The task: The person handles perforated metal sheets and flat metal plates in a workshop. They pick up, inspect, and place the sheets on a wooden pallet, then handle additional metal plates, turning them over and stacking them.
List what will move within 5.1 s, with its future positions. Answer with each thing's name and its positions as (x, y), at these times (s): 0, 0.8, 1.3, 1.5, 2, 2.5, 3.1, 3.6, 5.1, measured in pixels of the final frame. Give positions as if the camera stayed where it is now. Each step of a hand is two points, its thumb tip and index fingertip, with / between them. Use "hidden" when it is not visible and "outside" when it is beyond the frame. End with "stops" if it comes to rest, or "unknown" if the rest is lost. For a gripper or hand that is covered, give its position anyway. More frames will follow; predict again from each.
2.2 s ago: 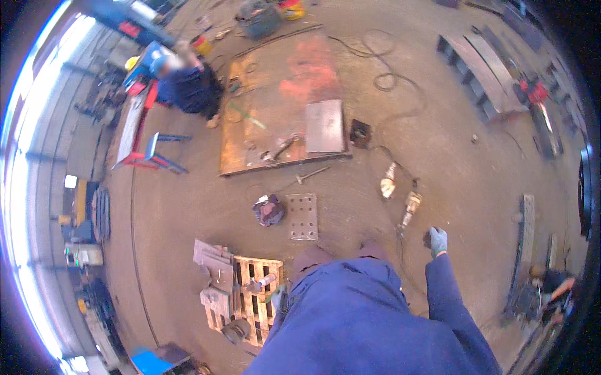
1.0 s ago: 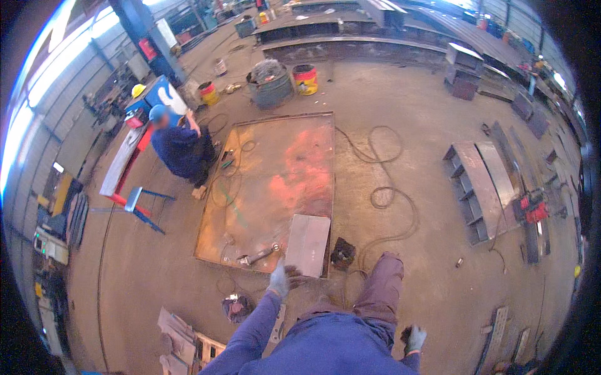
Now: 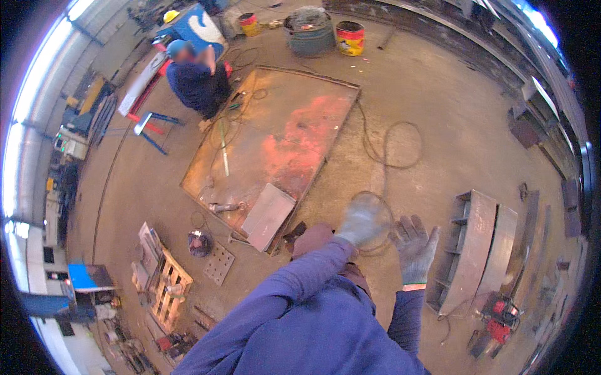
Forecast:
L-shaped hex key: hidden hidden hidden hidden hidden hidden hidden (125, 285) (149, 267)
left hand: (381, 227)/(375, 214) (304, 175)/(302, 176) (350, 133)/(345, 143) (361, 246)/(370, 251) (405, 250)/(410, 252) (373, 319)/(378, 311) (269, 349)/(279, 348) (208, 340)/(216, 345) (169, 298)/(171, 300)
right hand: (438, 230)/(417, 220) (427, 205)/(423, 211) (466, 139)/(465, 145) (459, 80)/(458, 85) (362, 108)/(363, 111) (324, 174)/(329, 173) (225, 258)/(228, 254) (194, 296)/(194, 291) (151, 263)/(150, 259)

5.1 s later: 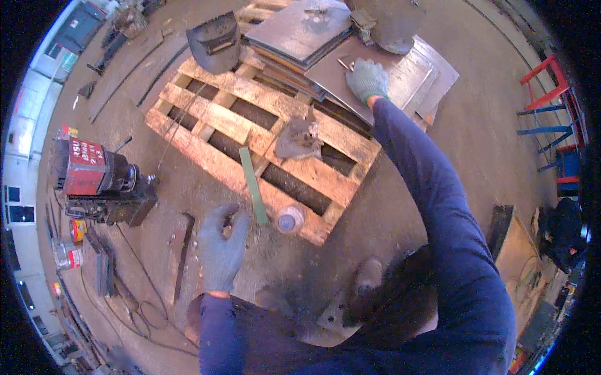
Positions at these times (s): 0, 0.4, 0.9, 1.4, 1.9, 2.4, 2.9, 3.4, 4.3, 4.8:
L-shaped hex key: (345, 65) (347, 59) (313, 35) stops
dark flat welding face shield: (385, 21) (385, 21) (368, 8) (313, 2) (205, 86) (221, 95) stops
crumpled dirty rag: (299, 139) (299, 139) (299, 139) (299, 139) (299, 139) (301, 141) (296, 116) (271, 119) (236, 156) (236, 156)
green try square: (253, 185) (253, 185) (253, 185) (253, 185) (253, 185) (261, 176) (242, 158) (225, 141) (223, 183) (223, 183)
left hand: (245, 215)/(238, 209) (254, 223)/(246, 214) (250, 253)/(236, 241) (264, 246)/(252, 230) (264, 237)/(248, 221) (266, 188)/(247, 180) (248, 167)/(234, 165) (232, 147)/(223, 147) (204, 140)/(198, 141) (309, 222)/(298, 198)
right hand: (353, 69)/(363, 67) (354, 61)/(361, 63) (365, 1)/(386, 2) outside (227, 61)/(234, 44) (313, 130)/(313, 124) (306, 86)/(304, 81) (280, 93)/(275, 88) (359, 117)/(363, 96) (385, 117)/(382, 101)

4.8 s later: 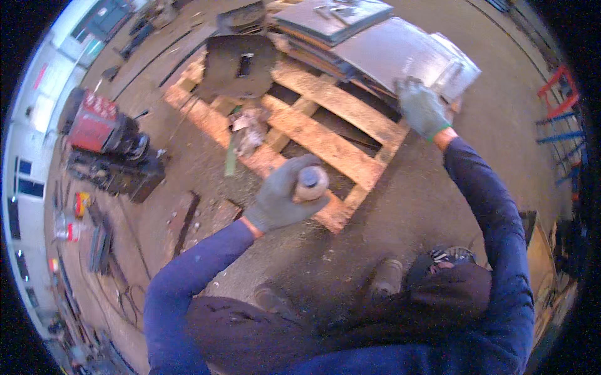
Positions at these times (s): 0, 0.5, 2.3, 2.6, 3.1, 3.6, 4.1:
plastic bottle with blue cap: (311, 183) (190, 104) (197, 111) stops
rectangular steel plate: (393, 56) (383, 60) (350, 175) (335, 183) (346, 178) (399, 170) (399, 170)
rectangular steel plate with large painted numbers: hidden hidden hidden (410, 86) (410, 86) (408, 51) (432, 105)
left hand: (323, 195)/(312, 164) (204, 88)/(183, 88) (267, 169)/(269, 189) (277, 188)/(274, 197) (291, 205)/(281, 213) (382, 68)/(383, 77) (368, 146)/(367, 158)
right hand: (407, 97)/(403, 81) (406, 102)/(401, 78) (415, 164)/(408, 154) (413, 190)/(408, 188) (418, 164)/(428, 158) (399, 91)/(399, 80) (418, 160)/(424, 141)

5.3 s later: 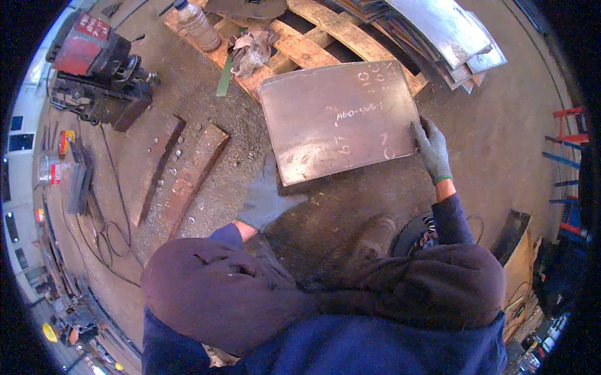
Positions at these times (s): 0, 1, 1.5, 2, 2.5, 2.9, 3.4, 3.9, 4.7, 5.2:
rectangular steel plate with large painted numbers: (338, 120) (334, 115) (339, 113) (340, 117) (342, 121) (345, 124) (345, 123) stops
left hand: (301, 192)/(275, 148) (314, 179)/(289, 149) (316, 178)/(291, 147) (303, 182)/(286, 147) (299, 180)/(289, 156) (294, 184)/(288, 169) (288, 184)/(285, 171) (290, 185)/(287, 172) (299, 190)/(292, 181) (296, 191)/(289, 177)
right hand: (417, 123)/(421, 120) (422, 117)/(427, 119) (425, 121)/(427, 122) (423, 122)/(429, 124) (421, 127)/(428, 125) (424, 157)/(431, 142) (422, 155)/(429, 143) (422, 156)/(429, 146) (433, 155)/(434, 151) (432, 156)/(434, 145)

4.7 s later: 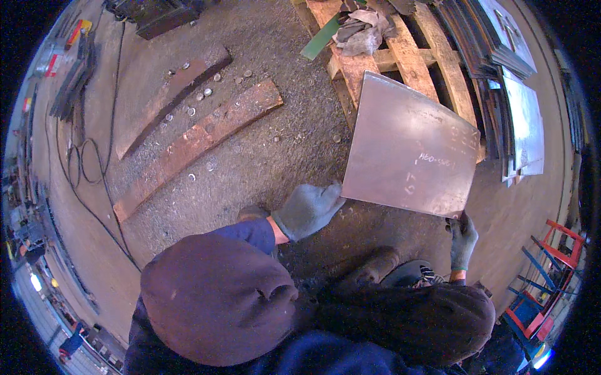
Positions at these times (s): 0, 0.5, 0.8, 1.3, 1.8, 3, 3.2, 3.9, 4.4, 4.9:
rectangular steel plate with large painted numbers: (413, 150) (408, 151) (411, 162) stops
rectangular steel plate: (521, 122) (521, 122) (521, 122) (523, 117) (524, 119) (436, 161) (421, 157) (406, 154) (412, 147) (419, 147)
left hand: (340, 201)/(339, 190) (339, 202)/(338, 184) (370, 141)/(364, 117) (509, 130)/(486, 140) (512, 139)/(502, 150) (390, 137)/(369, 148) (354, 127)/(322, 118) (352, 211)/(344, 155) (364, 203)/(359, 152) (365, 200)/(359, 147)
right hand: (456, 217)/(457, 213) (456, 217)/(460, 209) (514, 161)/(526, 150) (509, 157)/(513, 152) (506, 151)/(509, 151) (490, 187)/(481, 201) (477, 188)/(482, 187) (463, 192)/(469, 189) (470, 189)/(467, 187) (474, 187)/(472, 184)

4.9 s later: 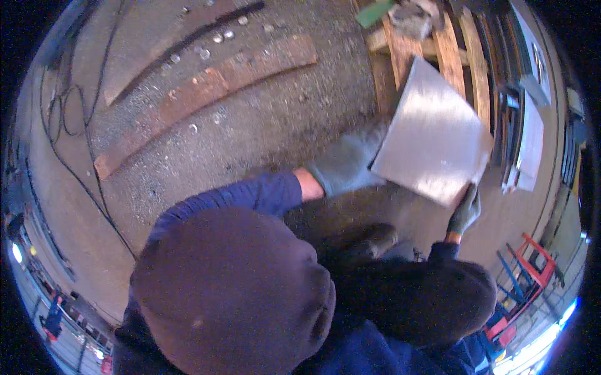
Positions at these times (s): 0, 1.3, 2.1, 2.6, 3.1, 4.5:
rectangular steel plate: (434, 136) (431, 143) (434, 147) (414, 168) (404, 174) (426, 150)
left hand: (382, 177)/(387, 123) (367, 168)/(372, 144) (400, 93)/(386, 55) (398, 127)/(407, 78) (395, 141)/(391, 79) (413, 136)/(424, 83)
right hand: (473, 185)/(470, 181) (448, 205)/(463, 194) (472, 176)/(478, 169) (455, 182)/(468, 182) (437, 214)/(436, 213) (449, 197)/(460, 196)

